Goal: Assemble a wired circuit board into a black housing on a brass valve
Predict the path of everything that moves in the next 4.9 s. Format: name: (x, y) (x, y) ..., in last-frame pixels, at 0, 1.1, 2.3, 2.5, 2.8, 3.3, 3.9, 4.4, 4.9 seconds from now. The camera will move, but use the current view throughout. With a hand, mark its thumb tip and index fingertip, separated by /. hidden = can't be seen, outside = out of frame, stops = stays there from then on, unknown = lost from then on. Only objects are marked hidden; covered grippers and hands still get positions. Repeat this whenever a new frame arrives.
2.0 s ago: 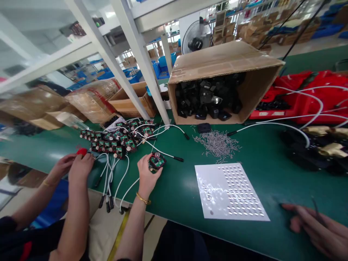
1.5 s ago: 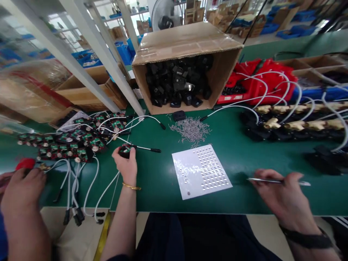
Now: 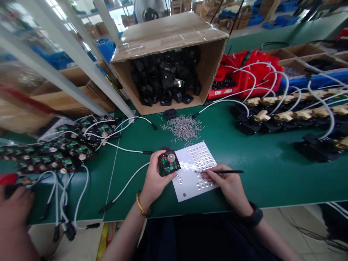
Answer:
wired circuit board unit on brass valve: (169, 162) (176, 161) (176, 160) (174, 159) (175, 159) (175, 158) (185, 166) (190, 168) (180, 158)
metal tweezers: (220, 172) (201, 156) (200, 156) (217, 144) hidden hidden hidden hidden hidden
black plastic housing cover: (170, 115) (170, 115) (170, 115) (170, 115) (167, 115) (200, 146) (189, 160) (192, 165) (182, 156)
left hand: (176, 173)/(165, 153) (182, 171)/(167, 152) (180, 167)/(169, 155) (177, 166)/(174, 160) (176, 167)/(161, 151) (179, 165)/(166, 151) (191, 175)/(179, 151) (198, 180)/(185, 150) (184, 169)/(170, 150)
right hand: (209, 171)/(211, 171) (189, 156)/(191, 157) (187, 160)/(186, 158) (191, 137)/(186, 134) (166, 118)/(165, 109) (198, 135)/(189, 139) (194, 161)/(185, 150) (196, 163)/(187, 152) unknown

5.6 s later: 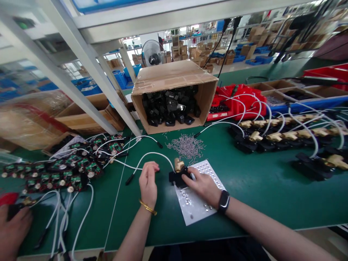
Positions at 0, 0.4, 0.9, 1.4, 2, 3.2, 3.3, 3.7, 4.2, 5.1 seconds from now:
wired circuit board unit on brass valve: (180, 175) (180, 186) stops
metal tweezers: hidden hidden (205, 154) (197, 167) (193, 178) (207, 178) (207, 178) (202, 188) (197, 193) hidden
black plastic housing cover: (180, 181) (182, 192) stops
left hand: (155, 170)/(159, 168) (167, 173)/(170, 163) (178, 160)/(178, 162) (173, 160)/(175, 155) (171, 161)/(170, 161) (165, 182)/(165, 184) (165, 182)/(164, 182) (169, 183)/(170, 183) (165, 191)/(173, 187) (165, 140)/(164, 139)
right hand: (193, 182)/(183, 178) (209, 177)/(201, 174) (207, 159)/(208, 160) (191, 172)/(189, 170) (190, 178)/(184, 180) (195, 186)/(195, 185) (194, 185)/(195, 185) (194, 188)/(193, 190) (199, 193)/(191, 191) (188, 196)/(181, 178)

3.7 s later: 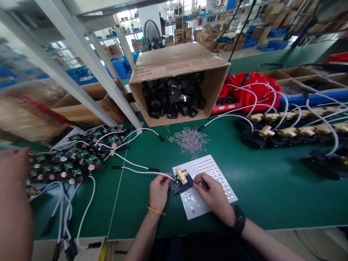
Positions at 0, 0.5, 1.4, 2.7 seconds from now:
left hand: (170, 178)/(172, 177) (167, 186)/(175, 182) (167, 133)/(166, 132) (156, 175)/(158, 175)
right hand: (196, 183)/(195, 185) (202, 188)/(193, 186) (190, 191)/(183, 173) (186, 188)/(182, 169)

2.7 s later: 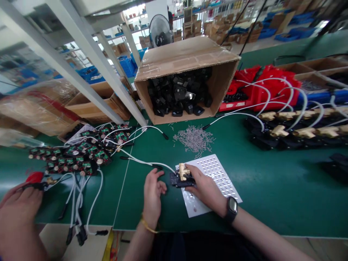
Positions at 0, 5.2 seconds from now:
left hand: (156, 173)/(158, 173) (117, 159)/(90, 161)

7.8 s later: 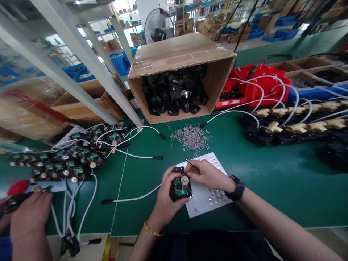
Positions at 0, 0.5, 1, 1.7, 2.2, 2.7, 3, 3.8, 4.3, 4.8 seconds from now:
wired circuit board unit on brass valve: (181, 185) (179, 182) (178, 180) (177, 180) (177, 177) (185, 174) stops
metal tweezers: (193, 166) (200, 164) (239, 187) (236, 186) (237, 187) (213, 169) (213, 170) (213, 171) (212, 169) (211, 168)
left hand: (187, 198)/(180, 176) (186, 195)/(175, 171) (184, 190)/(176, 172) (184, 188)/(175, 171) (186, 188)/(172, 167) (193, 187)/(179, 165) (193, 186)/(179, 165) (194, 184)/(179, 163) (193, 182)/(179, 163) (191, 182)/(185, 172)
right hand: (189, 175)/(187, 175) (192, 165)/(190, 172) (244, 177)/(222, 187) (223, 185)/(221, 188) (223, 187)/(225, 187) (208, 167)/(207, 169) (203, 170)/(204, 171) (202, 171)/(202, 170) stops

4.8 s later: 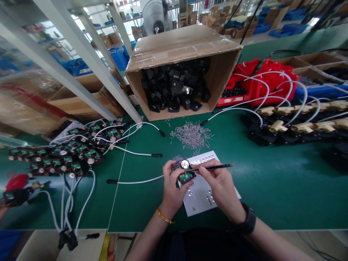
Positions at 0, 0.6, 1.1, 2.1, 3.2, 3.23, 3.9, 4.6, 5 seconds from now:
metal tweezers: (212, 167) (199, 165) (198, 161) (192, 157) (208, 181) (209, 181) (207, 178) (198, 166) (195, 160)
left hand: (190, 181)/(184, 171) (189, 186)/(175, 165) (189, 191)/(180, 167) (187, 185)/(179, 163) (188, 185)/(178, 162) (188, 185)/(178, 162) (188, 185)/(178, 163) (184, 184)/(178, 161) (185, 186)/(179, 162)
right hand: (200, 171)/(200, 171) (193, 173)/(183, 160) (191, 169)/(191, 170) (188, 163)/(187, 165) (193, 181)/(192, 179) (193, 181)/(192, 179) (192, 178)/(190, 178) (193, 169)/(187, 160) (191, 168)/(184, 164)

